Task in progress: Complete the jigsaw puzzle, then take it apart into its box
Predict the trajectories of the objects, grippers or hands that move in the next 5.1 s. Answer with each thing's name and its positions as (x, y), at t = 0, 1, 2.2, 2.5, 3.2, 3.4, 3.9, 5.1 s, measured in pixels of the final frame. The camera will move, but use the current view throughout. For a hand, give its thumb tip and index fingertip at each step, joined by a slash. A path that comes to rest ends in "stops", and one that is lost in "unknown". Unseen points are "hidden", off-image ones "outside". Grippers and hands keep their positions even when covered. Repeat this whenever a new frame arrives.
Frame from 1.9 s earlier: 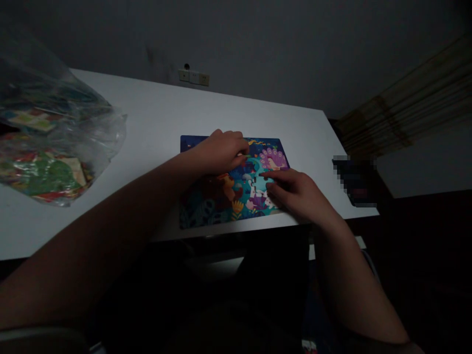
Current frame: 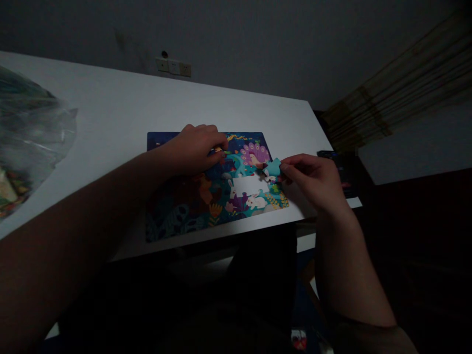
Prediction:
teal jigsaw piece with white rabbit ears: (273, 168) (271, 181) (258, 182) (258, 182) (258, 181) (258, 181) (258, 180) (237, 184)
left hand: (224, 155)/(225, 152) (223, 154)/(224, 152) (223, 154)/(224, 150) (223, 154)/(224, 152) (223, 154)/(223, 151) (223, 155)/(224, 151) (223, 154)/(224, 150) (232, 169)/(251, 170)
right hand: (280, 166)/(280, 167) (272, 181)/(273, 175) (256, 219)/(254, 195) (267, 213)/(263, 193) (252, 191)/(262, 185) (254, 190)/(263, 185) (257, 188)/(268, 173) (237, 196)/(235, 194)

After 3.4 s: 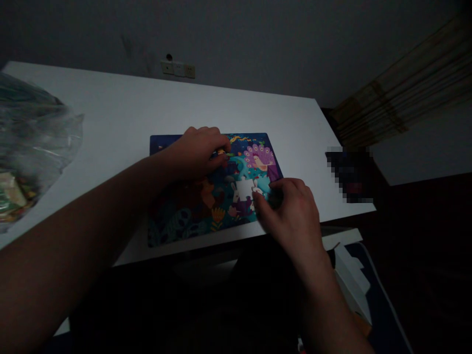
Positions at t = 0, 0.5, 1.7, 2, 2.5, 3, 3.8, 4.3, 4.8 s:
teal jigsaw piece with white rabbit ears: (263, 183) (262, 183) (234, 187) (233, 187) (248, 185) stops
teal and purple jigsaw piece: hidden hidden hidden hidden hidden (238, 164) (268, 180) (268, 180) (290, 175)
left hand: (226, 157)/(227, 153) (226, 156)/(227, 152) (236, 171)/(255, 172) (234, 171)/(256, 171) (237, 171)/(255, 170) (235, 171)/(265, 132) (234, 167)/(245, 158) stops
right hand: (258, 193)/(268, 188) (261, 191)/(273, 175) (241, 200)/(238, 197) (239, 210)/(235, 200) (249, 223)/(245, 205) (243, 169)/(243, 156) (277, 180)/(272, 170) (277, 179)/(269, 170) (290, 182)/(295, 161)

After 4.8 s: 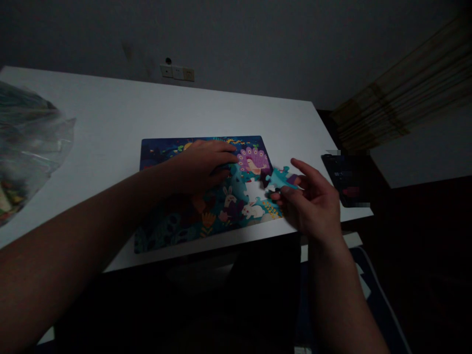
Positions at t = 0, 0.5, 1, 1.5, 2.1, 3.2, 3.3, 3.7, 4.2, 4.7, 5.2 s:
teal and purple jigsaw piece: (282, 180) (255, 186) (251, 188) (265, 185) stops
left hand: (227, 171)/(240, 163) (227, 172)/(238, 163) (227, 172)/(239, 163) (229, 172)/(234, 148) (216, 200)/(215, 168) (235, 186)/(223, 156) (237, 185)/(224, 156) (231, 209)/(228, 177) (185, 249)/(201, 224) (194, 228)/(200, 192) (203, 219)/(211, 180)
right hand: (282, 187)/(288, 166) (263, 186)/(256, 178) (269, 197)/(262, 191) (244, 219)/(246, 184) (237, 201)/(250, 172) (236, 181)/(245, 157) (241, 178)/(248, 155) (244, 189)/(247, 165) (259, 233)/(257, 203) (277, 229)/(280, 205) (333, 199)/(368, 182)

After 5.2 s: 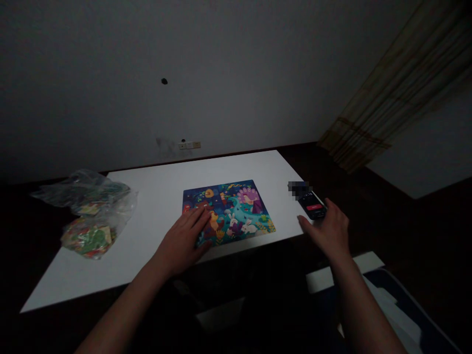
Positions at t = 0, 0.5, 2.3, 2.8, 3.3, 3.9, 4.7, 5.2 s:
orange cardboard puzzle box: (383, 320) (383, 320) hidden hidden (256, 167) (250, 168) stops
colorful animal jigsaw puzzle: (225, 211) (225, 211) (225, 211) (225, 211) (225, 211) (215, 222) (217, 215) (217, 215)
bunch of orange-backed jigsaw pieces: hidden hidden hidden hidden hidden hidden (201, 231) (204, 210)
left hand: (209, 240)/(211, 213) (217, 234)/(220, 214) (219, 225)/(222, 209) (222, 231)/(223, 210) (207, 255)/(212, 229) (184, 263)/(200, 242) (192, 238)/(203, 229) (199, 204)/(200, 204)

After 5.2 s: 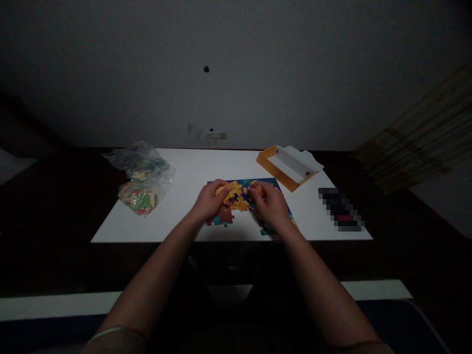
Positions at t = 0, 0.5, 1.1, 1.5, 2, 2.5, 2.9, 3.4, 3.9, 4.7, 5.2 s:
bunch of orange-backed jigsaw pieces: (235, 195) (243, 177) (238, 173) (277, 153) (245, 175) (267, 160) (249, 181) (267, 167) (281, 166) stops
bunch of orange-backed jigsaw pieces: hidden (243, 209) (243, 209) (243, 209) (243, 209) (243, 209) (243, 209) (243, 209) (245, 207) (250, 187) (253, 182)
left hand: (232, 188)/(231, 189) (244, 176)/(244, 172) (237, 168)/(237, 170) (240, 176)/(241, 172) (240, 177)/(241, 177) (240, 184)/(245, 186) (250, 189)/(251, 178) (248, 189)/(250, 181) (245, 219)/(255, 207) (249, 185)/(253, 186) (250, 187)/(247, 186)
right hand: (251, 190)/(249, 188) (250, 173)/(248, 177) (244, 174)/(240, 171) (279, 158)/(278, 155) (248, 177)/(245, 174) (271, 152)/(266, 159) (253, 161)/(251, 168) (272, 168)/(269, 166) (284, 170)/(285, 170) (266, 197)/(264, 196) (261, 184)/(255, 181)

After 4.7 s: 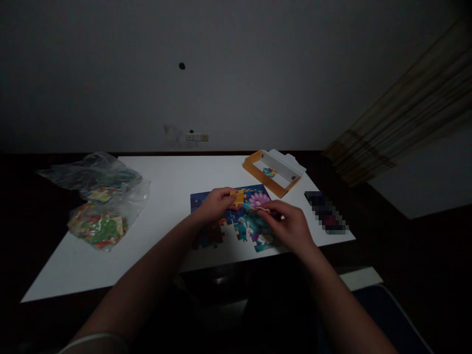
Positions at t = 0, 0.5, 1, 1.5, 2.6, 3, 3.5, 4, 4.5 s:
bunch of orange-backed jigsaw pieces: (239, 199) (243, 194) (274, 167) (267, 170) stops
small stack of orange-backed jigsaw pieces: hidden hidden hidden hidden (238, 237) (249, 204) (301, 199) (265, 203) (247, 200)
left hand: (238, 197)/(243, 197) (239, 199)/(236, 198) (239, 212)/(243, 211) (236, 216)/(240, 217) (222, 196)/(227, 189) (240, 225)/(238, 208) (238, 220)/(239, 212) (237, 210)/(247, 207) (242, 202)/(244, 202)
right hand: (258, 212)/(256, 210) (252, 198)/(245, 194) (276, 169)/(273, 167) (268, 173)/(270, 175) (250, 247)/(237, 236) (254, 206)/(247, 202) (303, 202)/(300, 203) (268, 206)/(261, 202) (263, 204)/(258, 200)

